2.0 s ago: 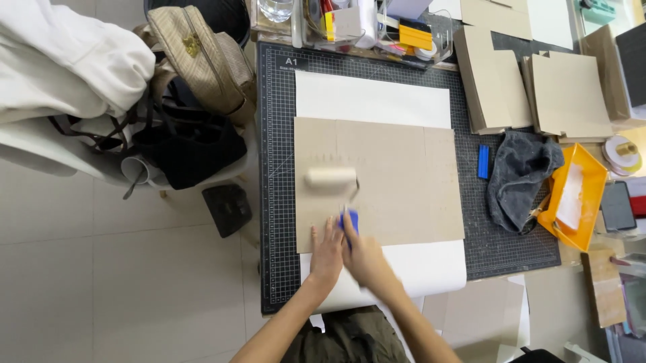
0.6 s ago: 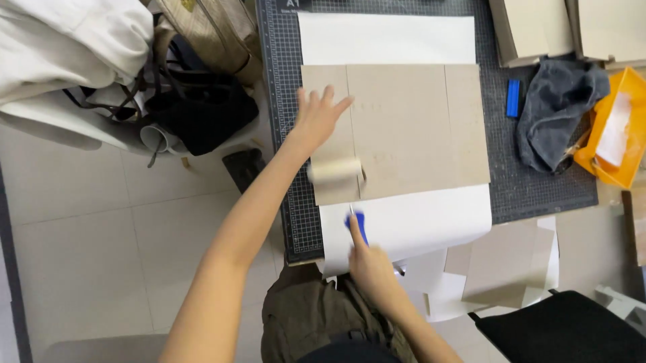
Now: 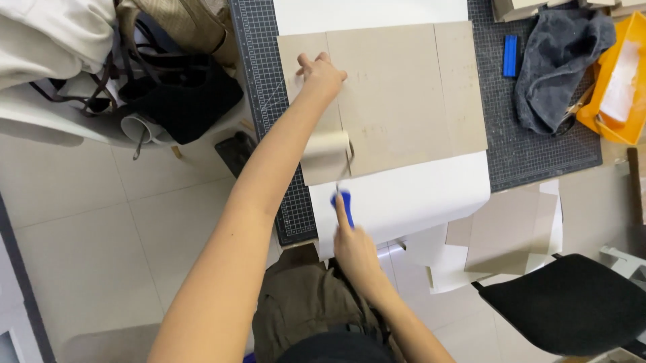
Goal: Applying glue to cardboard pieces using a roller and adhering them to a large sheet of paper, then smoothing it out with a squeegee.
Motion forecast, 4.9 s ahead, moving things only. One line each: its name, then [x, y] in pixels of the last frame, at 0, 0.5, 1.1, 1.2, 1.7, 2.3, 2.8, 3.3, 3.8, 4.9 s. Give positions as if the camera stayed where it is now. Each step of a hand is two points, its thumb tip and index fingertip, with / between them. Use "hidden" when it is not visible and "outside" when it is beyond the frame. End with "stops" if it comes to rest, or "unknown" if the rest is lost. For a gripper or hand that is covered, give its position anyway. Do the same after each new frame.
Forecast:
glue roller with blue handle: [339, 179] [373, 139] [476, 130] [445, 136] [474, 133] [480, 112] [391, 39] [448, 30] [417, 24] [502, 139]
left hand: [320, 88]/[338, 79] [317, 76]/[333, 87] [327, 75]/[344, 79] [325, 75]/[344, 78] [328, 74]/[344, 79] [362, 69]/[326, 72] [351, 123]/[314, 114] [354, 142]/[326, 126] [355, 142]/[324, 124] [443, 89]/[449, 79]
right hand: [339, 232]/[339, 196] [416, 177]/[393, 151] [523, 138]/[501, 134] [488, 144]/[463, 141] [522, 144]/[499, 139] [523, 119]/[501, 116] [432, 53]/[415, 45] [491, 27]/[473, 27] [454, 20]/[436, 20] [510, 174]/[506, 155]

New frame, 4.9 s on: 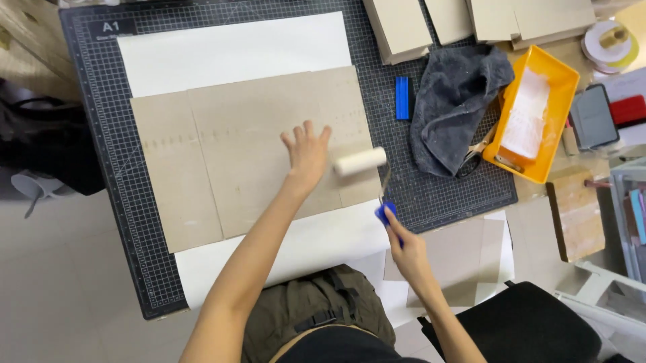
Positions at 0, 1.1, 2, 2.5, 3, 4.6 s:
glue roller with blue handle: [382, 195] [291, 106] [226, 110] [249, 284] [161, 140] [523, 165]
left hand: [317, 143]/[326, 132] [215, 238]/[230, 222] [211, 240]/[224, 223] [166, 261]/[177, 236] [151, 268]/[163, 249] [302, 203]/[315, 182]
right hand: [390, 232]/[386, 211] [297, 131]/[294, 114] [227, 131]/[228, 114] [250, 331]/[252, 300] [155, 166]/[159, 146] [394, 144]/[396, 132]

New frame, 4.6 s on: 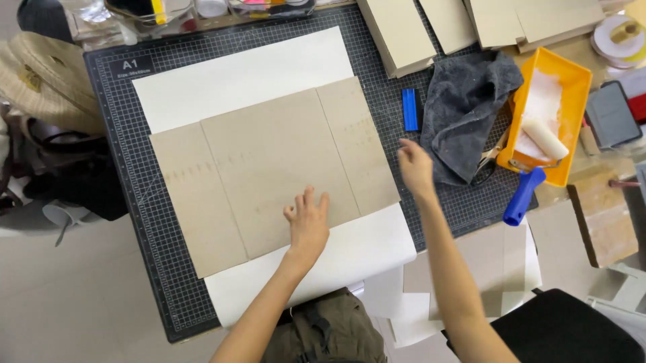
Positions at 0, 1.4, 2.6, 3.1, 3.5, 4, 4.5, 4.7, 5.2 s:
narrow cardboard strip: [358, 146] [408, 160] [361, 141] stops
left hand: [312, 220]/[325, 199] [347, 242]/[340, 170] [324, 152]/[325, 106] stops
right hand: [401, 155]/[402, 143] [449, 180]/[462, 149] [356, 189]/[374, 163] [353, 188]/[372, 164] [354, 188]/[371, 166] [359, 191]/[370, 170] [360, 193]/[367, 173] [363, 193]/[365, 176] [365, 198]/[369, 180]

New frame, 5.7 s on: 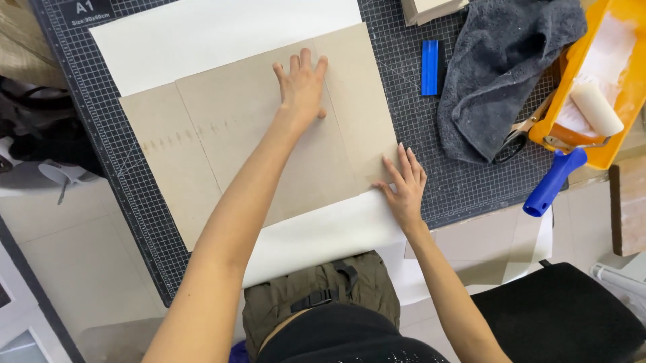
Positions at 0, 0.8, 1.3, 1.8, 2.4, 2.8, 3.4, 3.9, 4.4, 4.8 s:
wide cardboard panel: [271, 138] [274, 138] [234, 156] [266, 142] [268, 140] [270, 140] [277, 135] [270, 139] stops
left hand: [322, 115]/[321, 61] [238, 67]/[225, 45] [168, 26]/[187, 64] outside/[212, 17] [258, 39]/[259, 49] [261, 52]/[265, 50] [261, 78]/[267, 50] [316, 112]/[324, 84] [323, 74]/[306, 41] [263, 143]/[218, 119]
right hand: [374, 181]/[384, 158] [335, 221]/[338, 206] [279, 260]/[293, 227] [329, 249]/[307, 251] [320, 205]/[302, 216] [320, 204]/[302, 215] [320, 204]/[303, 213] [341, 125]/[351, 104] [333, 144]/[349, 121] [331, 146]/[341, 122]

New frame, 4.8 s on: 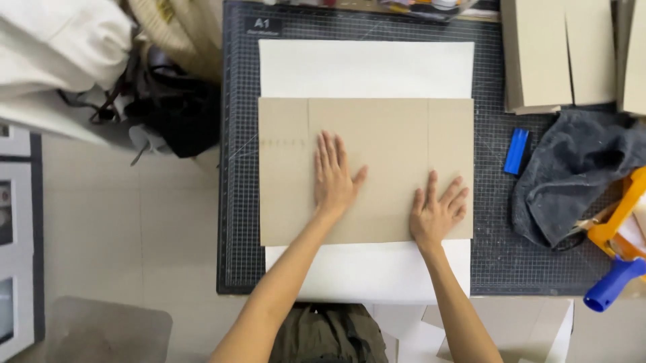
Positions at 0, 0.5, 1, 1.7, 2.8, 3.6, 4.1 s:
narrow cardboard strip: [284, 171] [284, 171] [267, 177] [306, 241] [284, 176] [285, 169] [284, 169]
left hand: [367, 170]/[339, 140] [308, 260]/[303, 246] [267, 265]/[268, 252] [259, 275]/[301, 239] [311, 208]/[274, 191] [313, 209]/[277, 191] [314, 206]/[282, 192]
right hand: [418, 191]/[432, 174] [329, 132]/[326, 118] [239, 88]/[269, 100] outside [308, 122]/[303, 106] stops

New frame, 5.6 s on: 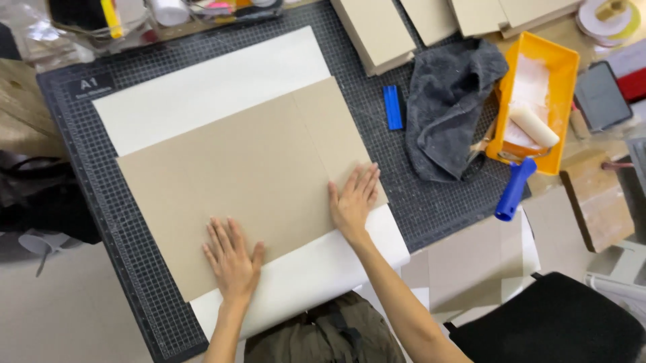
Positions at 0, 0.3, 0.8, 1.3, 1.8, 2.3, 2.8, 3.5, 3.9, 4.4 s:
narrow cardboard strip: [339, 148] [339, 148] [339, 148] [339, 148] [335, 147] [323, 188] hidden hidden hidden hidden
wide cardboard panel: [260, 187] [260, 187] [260, 187] [260, 187] [268, 191] [273, 244] hidden hidden hidden hidden
narrow cardboard strip: [179, 224] [179, 224] [179, 224] [179, 224] [191, 248] [184, 259] hidden hidden hidden hidden
large white paper sheet: [252, 188] [252, 188] [252, 188] [252, 188] [278, 211] [301, 305] [345, 267] [219, 230] stops
dark grey towel: [450, 107] [448, 107] [432, 150] [445, 136] [438, 144] stops
small blue squeegee: [393, 107] [393, 107] [393, 107] [393, 107] [393, 107] [393, 107] [391, 105] [388, 103] [307, 122] [126, 144]
left hand: [262, 246]/[232, 222] [326, 218]/[306, 195] [442, 164]/[435, 147] [299, 256]/[281, 240] [256, 308]/[247, 296] outside/[277, 351] [213, 352]/[194, 292] [194, 279]/[158, 270] [223, 271]/[185, 255] [236, 323]/[225, 296]
right hand: [338, 182]/[368, 164] [429, 152]/[439, 148] [431, 166]/[437, 170] [446, 158]/[454, 164] [217, 279]/[218, 231] [215, 286]/[155, 269] unknown

